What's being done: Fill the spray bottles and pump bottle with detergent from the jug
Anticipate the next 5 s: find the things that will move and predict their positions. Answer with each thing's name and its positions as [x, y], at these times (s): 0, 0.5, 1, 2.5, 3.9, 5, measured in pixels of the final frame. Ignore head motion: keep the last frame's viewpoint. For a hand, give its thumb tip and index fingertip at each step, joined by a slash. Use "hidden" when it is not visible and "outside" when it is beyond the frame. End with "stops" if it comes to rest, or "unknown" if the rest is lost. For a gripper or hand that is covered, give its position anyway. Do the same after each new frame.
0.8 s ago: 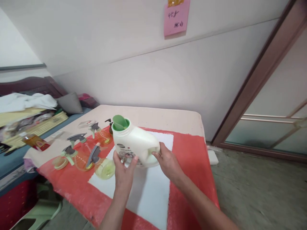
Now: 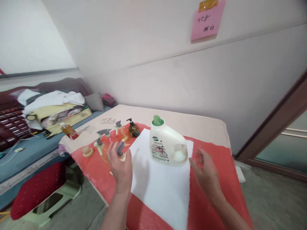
white detergent jug with green spout: [166, 144] [166, 144] [166, 144] [166, 144] [164, 138] [161, 138]
clear yellow-green spray bottle body: [127, 164] [136, 165] [159, 190] [156, 177] [153, 179] [153, 179]
gray and peach spray head with tube: [120, 149] [121, 146] [140, 150] [133, 148] [119, 147] [136, 155]
left hand: [129, 149]/[119, 141] [123, 147]/[122, 145] [137, 151]/[144, 152] [137, 150]/[140, 158] [124, 145]/[126, 149] [171, 158]/[180, 181]
right hand: [191, 157]/[197, 149] [171, 170]/[171, 163] [169, 183]/[151, 169] [154, 189]/[159, 165] [162, 141]/[169, 130] [204, 163]/[202, 179]

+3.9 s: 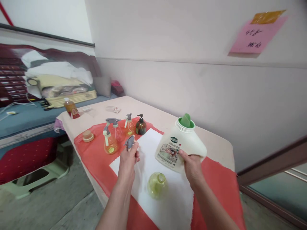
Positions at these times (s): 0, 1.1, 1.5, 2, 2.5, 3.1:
white detergent jug with green spout: [180, 146] [174, 144] stops
gray and peach spray head with tube: [130, 143] [142, 154] stops
left hand: [138, 142]/[137, 147] [196, 174]/[201, 202] [187, 173]/[192, 202] [186, 171]/[190, 200] [171, 163]/[177, 191] [142, 157]/[138, 156]
right hand: [180, 149]/[185, 139] [229, 188]/[220, 203] [237, 187]/[231, 206] [229, 185]/[229, 207] [219, 183]/[218, 205] [211, 181]/[212, 205]

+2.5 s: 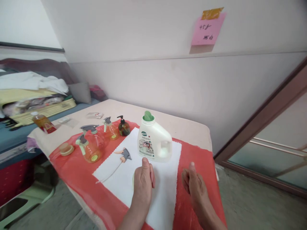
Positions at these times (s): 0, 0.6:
left hand: [144, 158]/[151, 182] [124, 158]/[121, 158]
right hand: [189, 165]/[191, 184] [183, 165]/[186, 186]

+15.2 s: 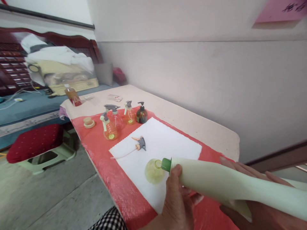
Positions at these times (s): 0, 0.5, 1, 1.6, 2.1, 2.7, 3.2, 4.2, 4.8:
white detergent jug with green spout: [230, 184] [229, 184] [185, 145] [161, 124] [166, 122] stops
clear yellow-green spray bottle body: [155, 171] [155, 171] [155, 171] [155, 171] [155, 171] [155, 171] [153, 169] [168, 165] [170, 166]
gray and peach spray head with tube: [141, 144] [141, 144] [141, 144] [141, 144] [141, 143] [118, 125] [121, 131] [150, 134] [154, 136]
left hand: [176, 166]/[188, 165] [176, 166]/[185, 164] [170, 154]/[177, 152] [169, 153]/[175, 153] [141, 146]/[142, 140] [125, 129]/[113, 121] [136, 137]/[120, 127] [157, 141]/[152, 131] [162, 142]/[158, 132]

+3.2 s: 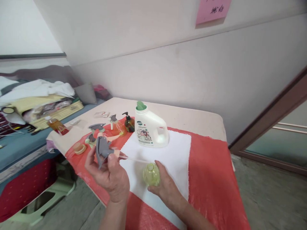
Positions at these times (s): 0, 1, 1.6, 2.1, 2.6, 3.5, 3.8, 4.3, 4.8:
clear yellow-green spray bottle body: [152, 175] [161, 167] [162, 167] [164, 168] [165, 183] [162, 184] [166, 187] [156, 176] [159, 175]
gray and peach spray head with tube: [104, 150] [134, 143] [139, 143] [144, 141] [147, 141] [145, 141] [148, 142] [130, 141] [133, 142]
left hand: [116, 152]/[99, 148] [139, 148]/[133, 140] [144, 148]/[140, 140] [147, 150]/[145, 142] [145, 150]/[147, 145] [141, 147]/[151, 151] [146, 149]/[154, 153] [133, 146]/[139, 149] [135, 148]/[142, 150]
right hand: [151, 188]/[155, 162] [165, 178]/[164, 153] [165, 177]/[165, 152] [163, 179]/[166, 154] unknown

